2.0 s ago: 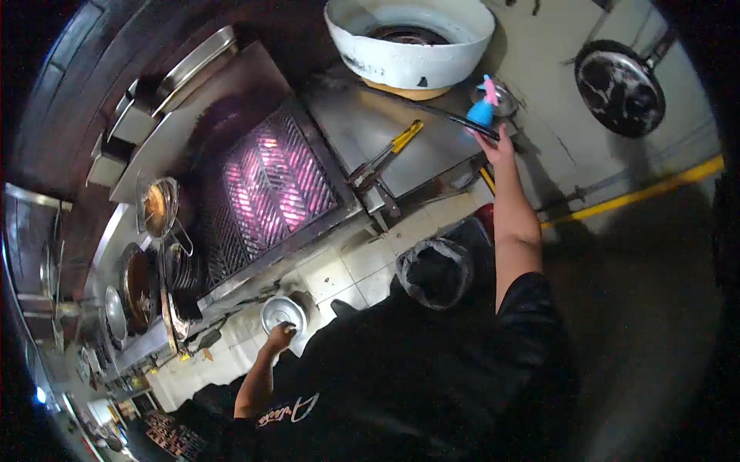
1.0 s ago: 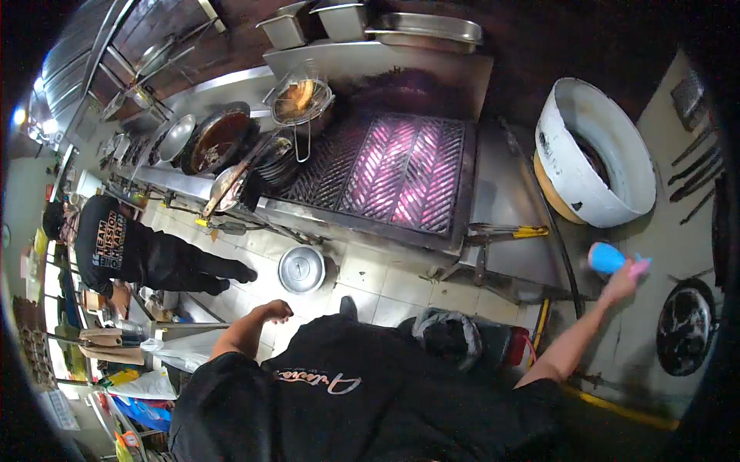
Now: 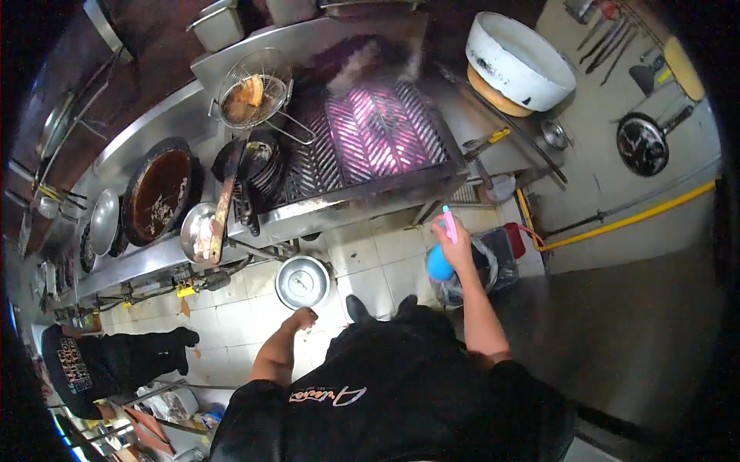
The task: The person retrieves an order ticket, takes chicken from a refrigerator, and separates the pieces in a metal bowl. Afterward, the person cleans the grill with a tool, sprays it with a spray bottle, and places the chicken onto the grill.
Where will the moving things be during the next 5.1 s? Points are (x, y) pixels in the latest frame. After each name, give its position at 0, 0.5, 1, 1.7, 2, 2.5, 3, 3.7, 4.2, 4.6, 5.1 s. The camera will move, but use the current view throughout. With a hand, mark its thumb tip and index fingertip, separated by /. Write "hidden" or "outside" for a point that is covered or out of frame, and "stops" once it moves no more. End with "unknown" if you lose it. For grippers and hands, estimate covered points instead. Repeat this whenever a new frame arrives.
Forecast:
blue spray bottle with pink nozzle: (443, 254) (456, 293) (448, 316) (401, 329) (435, 292) (511, 157) (507, 141) stops
round metal bowl: (202, 232) (202, 232) (202, 232) (202, 232) (202, 232) (202, 232) (202, 232) (208, 248) (275, 306) (309, 286) (298, 276)
left hand: (315, 322)/(315, 323) (315, 346)/(315, 347) (298, 364)/(298, 365) (276, 360)/(278, 361) (287, 336)/(289, 335) (311, 327)/(311, 330) (267, 317)/(271, 316) (207, 273)/(203, 269) (264, 336)/(263, 332) (297, 319)/(295, 314) (284, 308)/(283, 302)
right hand: (438, 223)/(442, 222) (448, 265)/(453, 261) (440, 288)/(447, 286) (394, 298)/(400, 298) (444, 258)/(446, 258) (522, 131)/(530, 132) (484, 173)/(487, 170) (363, 271)/(368, 263) (289, 295)/(286, 286) (328, 300)/(322, 278) (320, 295)/(313, 282)

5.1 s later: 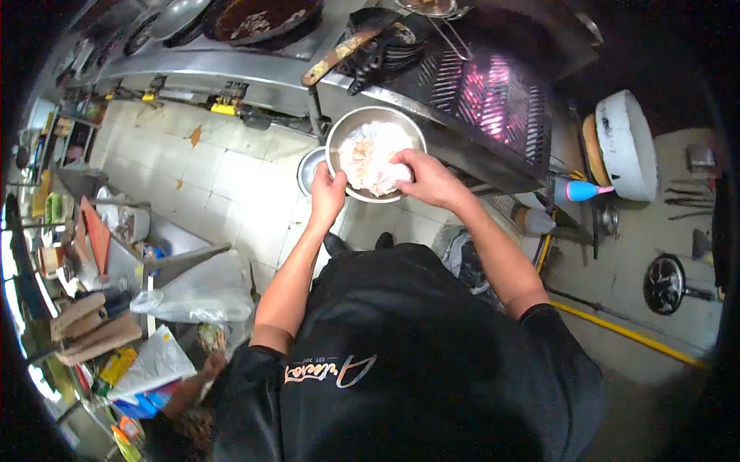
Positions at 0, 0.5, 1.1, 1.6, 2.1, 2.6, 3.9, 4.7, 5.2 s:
round metal bowl: (376, 154) (370, 155) (364, 157) (356, 161) (340, 164) (347, 169) (383, 155) (376, 149) (371, 159)
small raw chicken piece: (397, 172) (478, 132) (506, 72) stops
raw chicken piece: hidden hidden hidden hidden (354, 185) (354, 191) (504, 81) stops
raw chicken piece: hidden (376, 172) (371, 176) (367, 175) hidden hidden (392, 171) (392, 165) (389, 170)
raw chicken piece: hidden (351, 166) (342, 179) (341, 181) (326, 177) (332, 179) (361, 175) (365, 164) (358, 171)
left hand: (341, 172)/(341, 167) (335, 175)/(335, 173) (333, 193)/(332, 191) (328, 195)/(325, 193) (313, 191)/(312, 192) (317, 192)/(316, 189) (350, 188)/(348, 192) (348, 176)/(347, 178) (338, 182)/(337, 181)
right hand: (400, 181)/(401, 164) (484, 132)/(481, 122) (510, 64)/(505, 58) (477, 104)/(472, 100) (365, 186)/(359, 174) (371, 190)/(356, 184) (514, 78)/(514, 81) (408, 156)/(398, 139) (403, 171)/(405, 156)

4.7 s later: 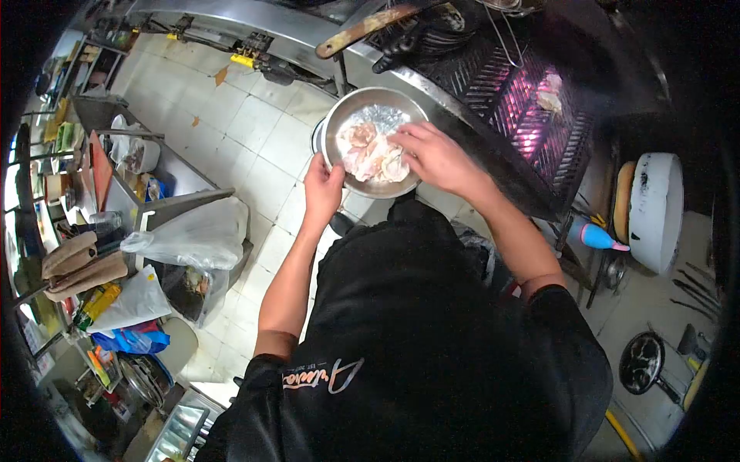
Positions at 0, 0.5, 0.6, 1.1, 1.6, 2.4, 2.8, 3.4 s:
round metal bowl: (375, 142) (369, 149) (369, 148) (394, 153) (397, 153) (398, 146) (391, 144) (374, 152)
raw chicken piece: (390, 162) (380, 171) (385, 171) (447, 143) (538, 133) (549, 105) (540, 116) (540, 116)
raw chicken piece: (362, 154) (352, 160) (352, 158) (384, 160) (386, 160) (386, 154) (383, 154) (373, 154)
left hand: (339, 163)/(338, 164) (328, 167)/(328, 165) (330, 166)/(330, 163) (351, 163)/(351, 159) (357, 163)/(354, 166) (358, 159)/(357, 159) (348, 158)/(341, 166) (332, 165)/(330, 164)
right hand: (407, 158)/(401, 137) (397, 174)/(404, 157) (401, 173)/(406, 159) (461, 137)/(463, 121) (542, 131)/(545, 125) (545, 112)/(542, 100) (424, 151)/(414, 138) (396, 166)/(398, 147)

